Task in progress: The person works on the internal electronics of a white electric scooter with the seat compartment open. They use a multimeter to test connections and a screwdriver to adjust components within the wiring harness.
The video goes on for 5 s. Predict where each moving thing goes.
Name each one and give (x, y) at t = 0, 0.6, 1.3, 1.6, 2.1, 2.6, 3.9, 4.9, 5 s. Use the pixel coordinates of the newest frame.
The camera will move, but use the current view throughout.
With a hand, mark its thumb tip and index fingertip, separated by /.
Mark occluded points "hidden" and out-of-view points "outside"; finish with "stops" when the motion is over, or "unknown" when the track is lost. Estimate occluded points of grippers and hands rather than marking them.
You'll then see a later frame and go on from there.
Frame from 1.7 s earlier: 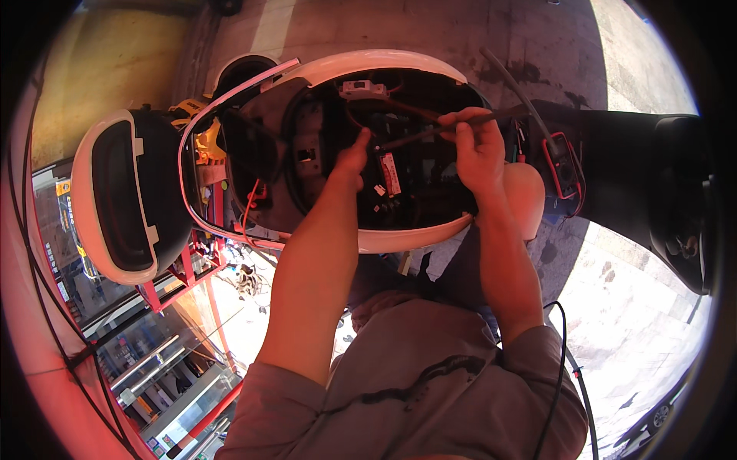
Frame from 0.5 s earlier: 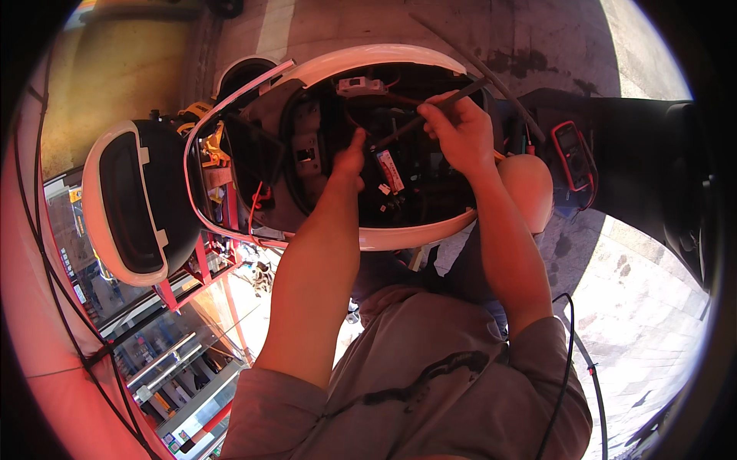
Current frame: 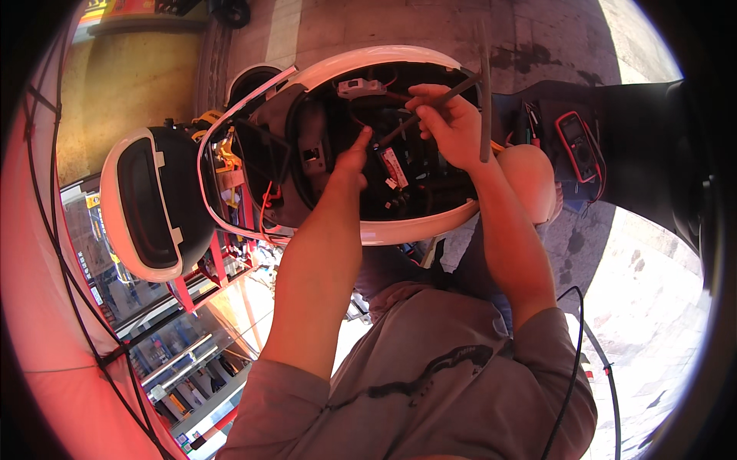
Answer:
T-handle socket wrench: (438, 105) (435, 114) (441, 117) (444, 122) (430, 145) (436, 141) (436, 131) (426, 108) (424, 105)
right hand: (420, 108)/(414, 95) (433, 116)/(427, 97) (440, 108)/(437, 94) (477, 99)/(477, 61) (445, 140)/(433, 113) (459, 150)/(478, 134) (481, 104)/(501, 109) (447, 91)/(433, 84) (442, 85)/(438, 81)

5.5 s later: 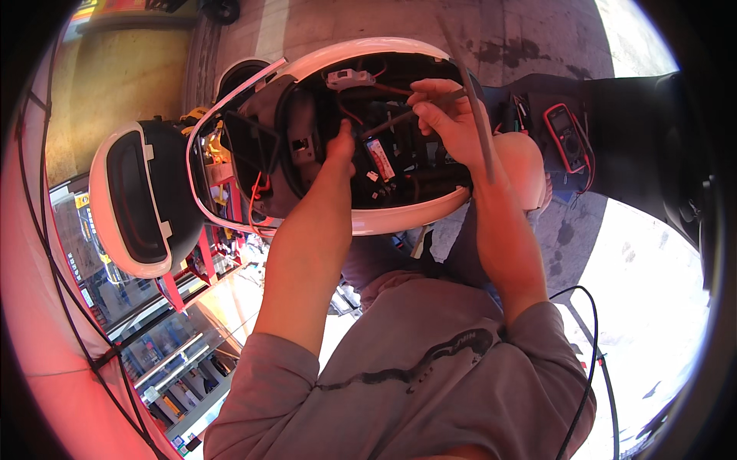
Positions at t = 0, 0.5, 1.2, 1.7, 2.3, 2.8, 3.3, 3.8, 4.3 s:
T-handle socket wrench: (419, 110) (412, 110) (422, 104) (416, 113) (410, 114) (418, 110) (589, 140) (589, 166) (586, 168)
black controller box with red and white label: (378, 160) (377, 160) (378, 159) (379, 160) (380, 159) (378, 159) (373, 160) (363, 168) (368, 168)
left hand: (344, 120)/(351, 136) (345, 120)/(352, 133) (345, 120)/(354, 133) (348, 118)/(347, 136) (349, 118)/(348, 130) (355, 117)/(347, 135) (353, 121)/(356, 135) (342, 135)/(347, 146) (343, 139)/(354, 145)
right hand: (424, 107)/(414, 87) (413, 110)/(408, 98) (432, 91)/(466, 45) (448, 110)/(473, 95) (439, 91)/(437, 88) (441, 87)/(450, 88) (608, 155)/(600, 155) (606, 176)/(597, 183) (598, 175)/(595, 187)

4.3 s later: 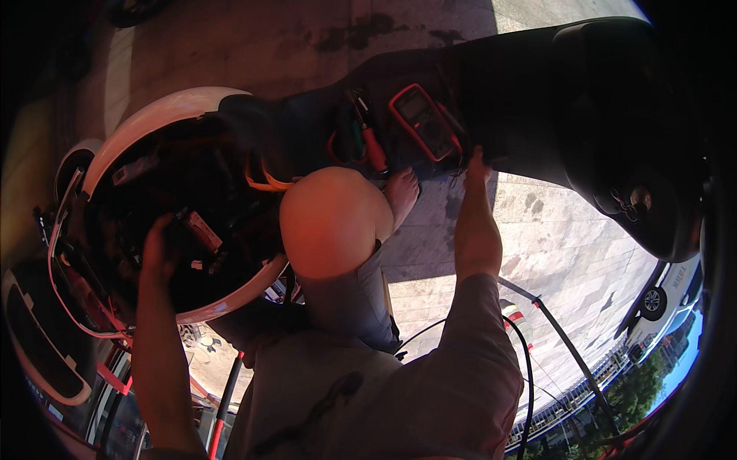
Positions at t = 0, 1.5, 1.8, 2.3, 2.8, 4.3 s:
T-handle socket wrench: (464, 138) (417, 193) (417, 193) hidden hidden hidden
black controller box with red and white label: (201, 233) (209, 205) (213, 201) (209, 205) (212, 205) (206, 209)
white wire connector on black cable: (197, 264) (192, 226) (192, 239) (191, 216) (197, 213) (190, 235)
left hand: (168, 213)/(182, 213) (183, 179)/(199, 179) (178, 179)/(194, 184) (172, 181)/(187, 188) stops
right hand: (479, 145)/(478, 157) (205, 230)/(206, 218) (204, 240)/(205, 236) (203, 220)/(208, 215) (208, 214)/(213, 206) (212, 224)/(201, 220)

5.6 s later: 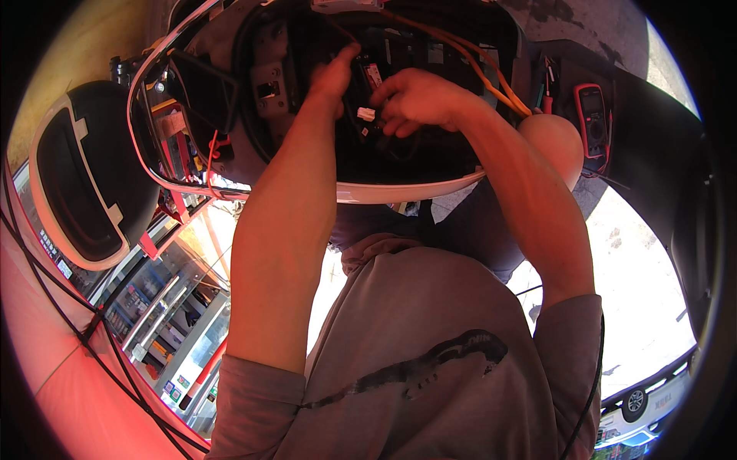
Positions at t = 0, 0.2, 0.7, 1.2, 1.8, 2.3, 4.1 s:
white wire connector on black cable: (366, 114) (376, 105) (383, 91) (370, 104) (366, 114) (368, 112) (363, 122)
right hand: (387, 113)/(376, 105) (393, 109)/(386, 106) (397, 97)/(391, 93) (387, 110)/(383, 105) (389, 117)/(381, 106) (389, 110)/(377, 109) (374, 114)/(374, 117)

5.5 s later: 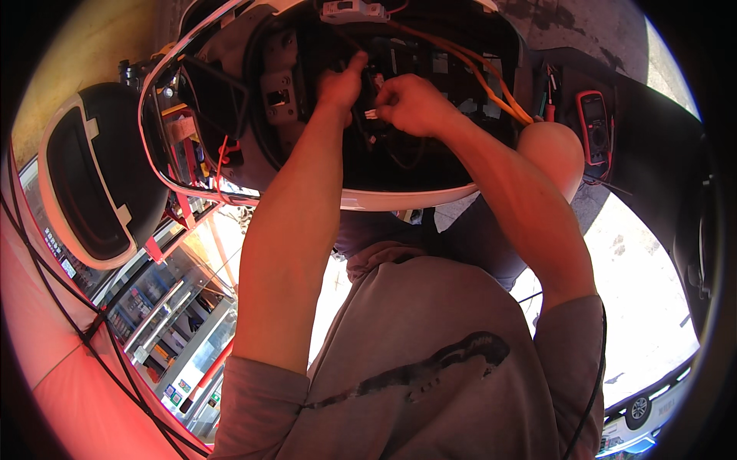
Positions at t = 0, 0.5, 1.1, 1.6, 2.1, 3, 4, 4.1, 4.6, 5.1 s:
small white square connector: hidden hidden hidden hidden hidden (374, 67) (365, 78) stops
left hand: (362, 55)/(344, 68) (365, 48)/(361, 62) (344, 51)/(355, 75) (350, 55)/(345, 79) (353, 61)/(348, 85) (336, 51)/(357, 72) (326, 56)/(351, 70) stops
right hand: (382, 114)/(380, 109) (380, 111)/(380, 105) (396, 71)/(398, 70) (415, 78)/(413, 73) (401, 77)/(399, 80) (381, 82)/(375, 69) (370, 94)/(368, 83) stops

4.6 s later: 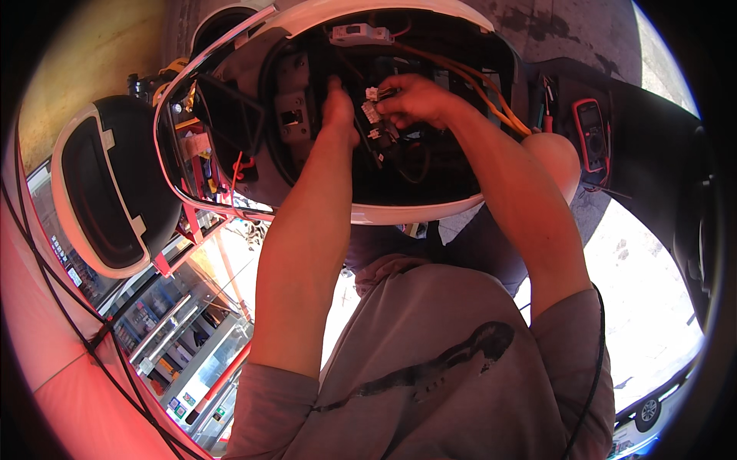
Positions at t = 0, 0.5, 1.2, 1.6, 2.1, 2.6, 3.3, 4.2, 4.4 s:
right hand: (377, 109)/(374, 100) (376, 113)/(372, 98) (376, 112)/(373, 95) (376, 113)/(373, 96) (375, 113)/(374, 105) (377, 97)/(376, 95) (367, 90)/(364, 82) (369, 96)/(366, 89) (370, 98)/(368, 89)

